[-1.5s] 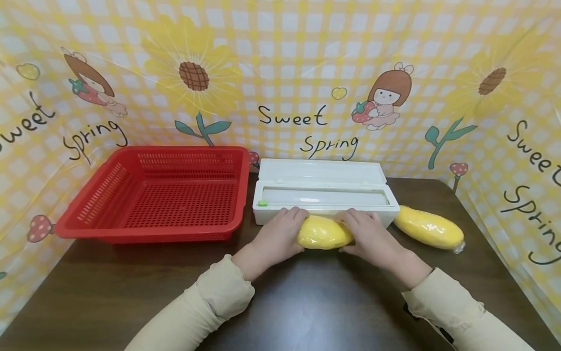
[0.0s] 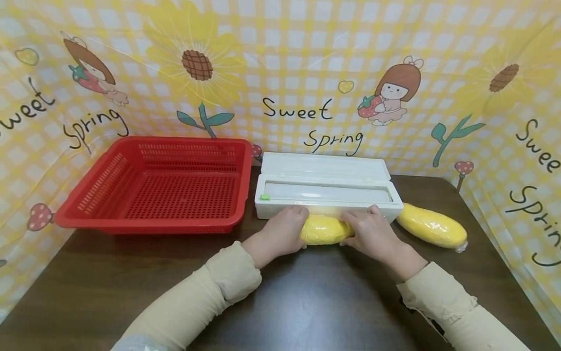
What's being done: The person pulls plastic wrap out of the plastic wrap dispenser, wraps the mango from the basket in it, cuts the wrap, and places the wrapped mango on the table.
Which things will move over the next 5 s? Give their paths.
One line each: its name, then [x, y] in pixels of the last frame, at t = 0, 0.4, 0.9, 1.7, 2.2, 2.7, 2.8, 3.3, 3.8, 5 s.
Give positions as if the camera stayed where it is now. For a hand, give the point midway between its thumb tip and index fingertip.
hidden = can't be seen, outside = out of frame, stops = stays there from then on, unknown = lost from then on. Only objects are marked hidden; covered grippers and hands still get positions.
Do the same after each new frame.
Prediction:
yellow mango: [324, 230] [327, 229] [328, 219] [328, 208] [328, 210] [326, 210] [327, 211] [326, 216] [324, 221] [322, 227]
clear plastic wrap sheet: [324, 223] [327, 222] [328, 213] [328, 203] [328, 205] [326, 205] [327, 206] [326, 210] [324, 215] [322, 221]
left hand: [296, 231] [300, 228] [306, 212] [308, 202] [300, 207] [297, 208] [297, 209] [295, 215] [294, 221] [291, 229]
right hand: [331, 232] [331, 230] [334, 214] [332, 207] [335, 210] [337, 212] [336, 212] [335, 216] [334, 221] [330, 226]

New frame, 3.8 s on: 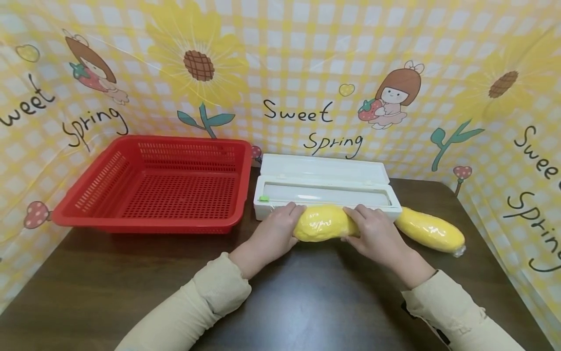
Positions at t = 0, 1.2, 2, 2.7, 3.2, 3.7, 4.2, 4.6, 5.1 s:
left hand: [293, 223] [290, 230] [291, 233] [297, 231] [295, 227] [295, 231] [296, 233] stops

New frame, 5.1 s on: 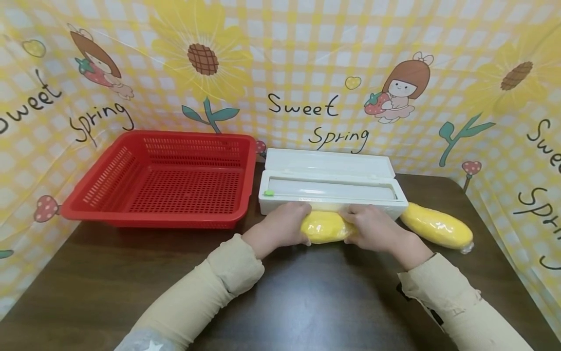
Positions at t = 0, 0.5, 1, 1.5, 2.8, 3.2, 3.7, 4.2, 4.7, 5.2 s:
yellow mango: [327, 227] [327, 227] [331, 230] [330, 227] [329, 225] [330, 224] [331, 218] [332, 212] [332, 213] [330, 216]
clear plastic wrap sheet: [327, 221] [327, 221] [331, 224] [330, 221] [329, 219] [330, 218] [331, 212] [333, 206] [332, 207] [330, 211]
left hand: [299, 232] [299, 229] [303, 231] [302, 229] [300, 229] [303, 224] [306, 209] [304, 209] [302, 212] [302, 217]
right hand: [332, 227] [333, 229] [336, 226] [335, 228] [335, 226] [336, 222] [336, 219] [341, 214] [340, 215] [338, 218]

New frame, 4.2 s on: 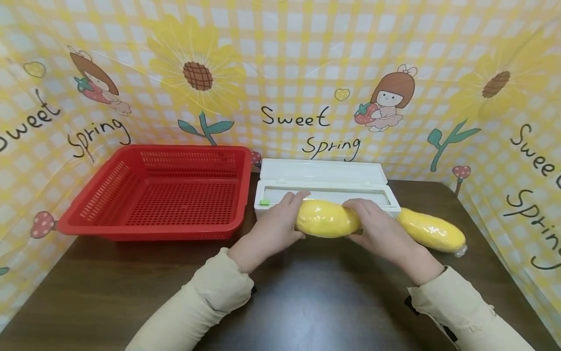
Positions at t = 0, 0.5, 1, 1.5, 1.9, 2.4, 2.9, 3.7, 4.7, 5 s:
yellow mango: [327, 218] [325, 218] [319, 220] [320, 225] [319, 228] [317, 234] [317, 233] [318, 227] [314, 236] [315, 235]
clear plastic wrap sheet: [327, 213] [326, 214] [325, 217] [323, 222] [323, 225] [323, 227] [325, 225] [323, 226] stops
left hand: [299, 217] [297, 220] [297, 225] [293, 231] [293, 233] stops
right hand: [335, 220] [334, 222] [333, 224] [330, 228] [329, 231] [330, 232] [332, 230] [332, 231] [329, 235] [331, 238]

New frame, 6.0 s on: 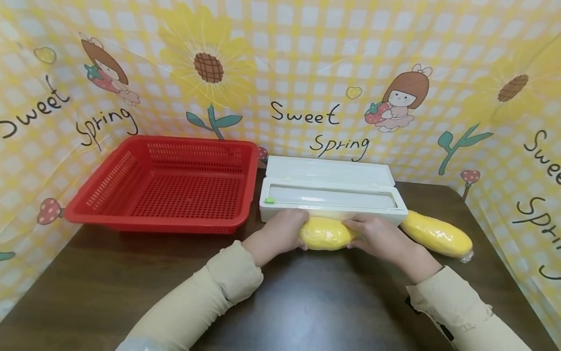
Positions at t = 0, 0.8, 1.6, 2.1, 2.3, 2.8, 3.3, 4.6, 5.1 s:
yellow mango: [328, 234] [333, 241] [336, 243] [325, 242] stops
green slide cutter: [269, 201] [269, 201] [269, 201] [269, 201] [269, 201] hidden hidden [334, 204] [369, 205]
left hand: [297, 237] [302, 238] [291, 212] [266, 188] [264, 199] stops
right hand: [334, 234] [335, 236] [334, 237] [320, 219] [292, 204] [260, 200] [262, 199] [326, 206] [360, 208]

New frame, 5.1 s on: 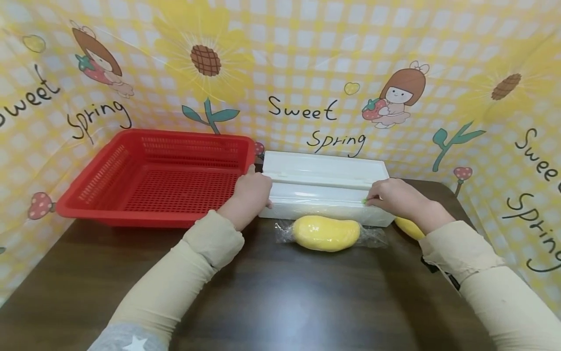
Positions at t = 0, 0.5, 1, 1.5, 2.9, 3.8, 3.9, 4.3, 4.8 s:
green slide cutter: [366, 201] [390, 203] [395, 204] hidden [397, 204] stops
right hand: [357, 204] [380, 205] [383, 208] [357, 210] [346, 226] [346, 233] stops

